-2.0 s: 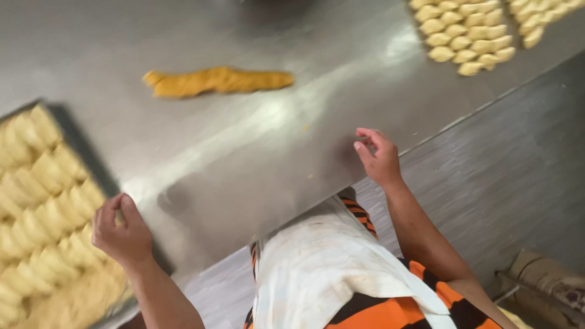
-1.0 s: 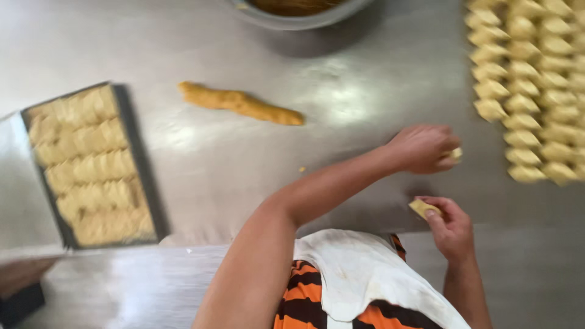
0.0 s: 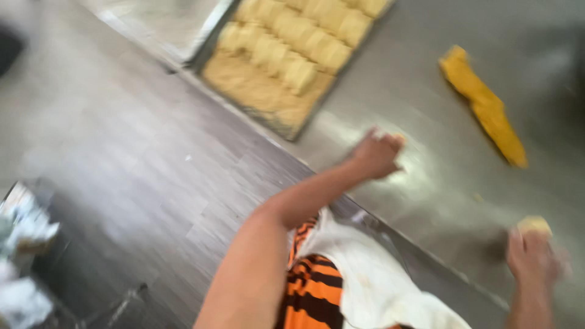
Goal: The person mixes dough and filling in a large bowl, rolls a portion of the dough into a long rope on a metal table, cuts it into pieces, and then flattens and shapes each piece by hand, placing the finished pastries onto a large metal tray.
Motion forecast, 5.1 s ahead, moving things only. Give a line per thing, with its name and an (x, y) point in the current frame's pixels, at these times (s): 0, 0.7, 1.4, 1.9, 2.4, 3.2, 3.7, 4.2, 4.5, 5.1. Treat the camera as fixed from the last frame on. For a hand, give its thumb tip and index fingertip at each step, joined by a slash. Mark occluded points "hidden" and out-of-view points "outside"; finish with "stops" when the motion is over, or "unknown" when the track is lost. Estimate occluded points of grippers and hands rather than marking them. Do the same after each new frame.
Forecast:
orange filling rope: (484, 106) (484, 106) (560, 128) outside stops
pale dough piece: (534, 228) (540, 219) outside outside outside outside outside (576, 210) (561, 214) (547, 235)
pale dough piece: (399, 140) (436, 141) (485, 143) (485, 143) (485, 143) hidden hidden hidden (480, 144) hidden
small orange filling lump: hidden hidden hidden (479, 186) (456, 211) hidden hidden hidden hidden hidden
left hand: (399, 170)/(396, 138) (421, 121)/(419, 92) (393, 136)/(386, 114) (407, 183)/(417, 165) (438, 192)/(443, 187) (456, 137)/(452, 107) (443, 134)/(441, 118) (430, 138)/(416, 138) (472, 121)/(464, 113) (438, 142)/(445, 128)
right hand: (509, 227)/(533, 221) (502, 182)/(527, 175) (509, 158)/(526, 152) (475, 189)/(487, 183) (458, 212)/(460, 205) (530, 200)/(561, 199) (535, 199)/(557, 194) (539, 215)/(538, 214) (551, 198)/(543, 200) (536, 220)/(531, 226)

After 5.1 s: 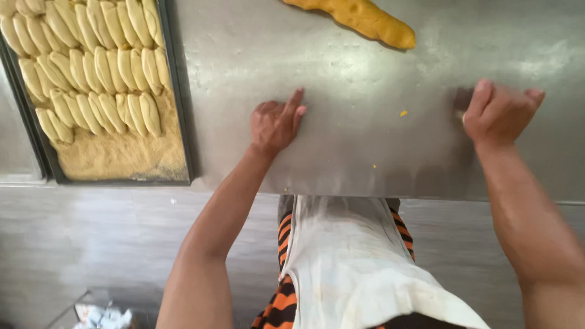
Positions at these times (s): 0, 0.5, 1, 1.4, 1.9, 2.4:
pale dough piece: (465, 119) (460, 121) (452, 125) (444, 129) (153, 211) hidden
pale dough piece: hidden hidden hidden (282, 125) (172, 187) hidden
left hand: (303, 69)/(298, 46) (289, 93)/(272, 64) (263, 39)/(237, 9) (282, 129)/(275, 111) (266, 137)/(263, 116) (241, 131)/(230, 101)
right hand: (481, 73)/(482, 80) (459, 67)/(480, 45) unknown

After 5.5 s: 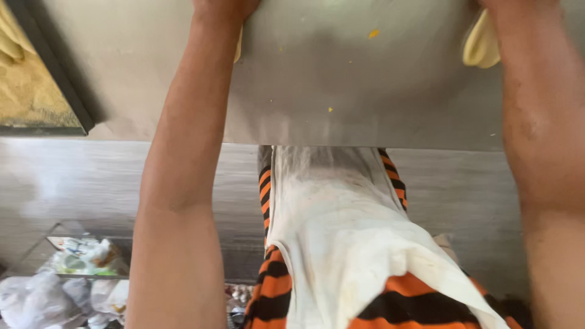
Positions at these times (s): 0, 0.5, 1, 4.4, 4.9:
pale dough piece: hidden (474, 19) (474, 19) (482, 81) hidden

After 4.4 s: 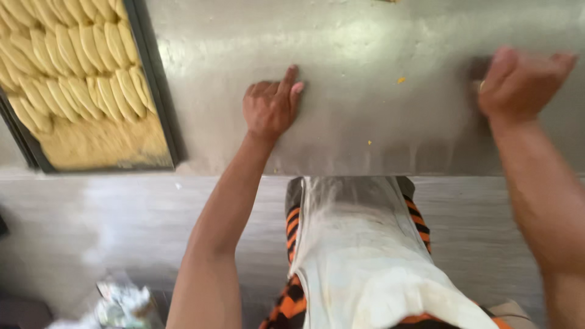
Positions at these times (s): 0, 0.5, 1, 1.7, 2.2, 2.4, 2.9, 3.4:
pale dough piece: (479, 86) hidden hidden (282, 136) (114, 129) (106, 124) (90, 173) hidden
pale dough piece: hidden hidden hidden (254, 156) (112, 157) (102, 161) (74, 172) hidden
left hand: (292, 6)/outside (273, 95)/(254, 67) (253, 61)/(235, 43) (274, 154)/(266, 126) (130, 135)/(123, 120) (128, 125)/(99, 110) (113, 125)/(109, 114) (478, 36)/(496, 16)

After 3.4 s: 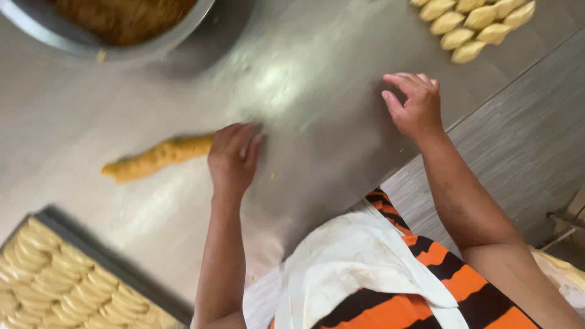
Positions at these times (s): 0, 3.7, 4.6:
right hand: (384, 95)/(385, 80) (284, 161)/(267, 146) (284, 187)/(274, 174)

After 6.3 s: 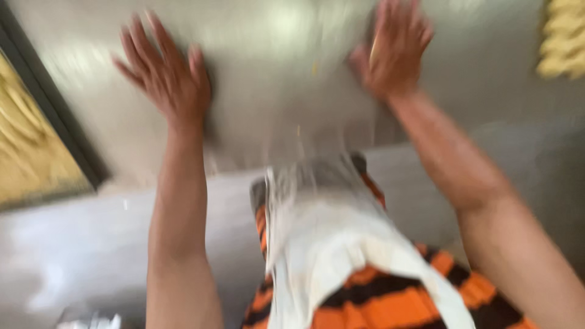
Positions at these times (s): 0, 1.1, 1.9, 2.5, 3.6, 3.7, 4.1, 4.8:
pale dough piece: (375, 53) hidden (369, 119) (358, 174) (52, 211) (49, 202) hidden hidden
pale dough piece: hidden hidden (214, 149) (214, 189) (43, 198) (47, 194) hidden hidden
left hand: (195, 46)/(151, 16) (195, 51)/(187, 43) (223, 146)/(198, 121) (215, 189)/(206, 172) (95, 196)/(64, 181) (108, 194)/(72, 181) (88, 211)/(74, 204) (412, 100)/(423, 87)
right hand: (357, 49)/(387, 6) (382, 60)/(386, 64) (365, 121)/(381, 94) (365, 172)/(362, 152) (212, 209)/(201, 192) (232, 195)/(225, 177) (309, 192)/(309, 178) (540, 72)/(564, 50)

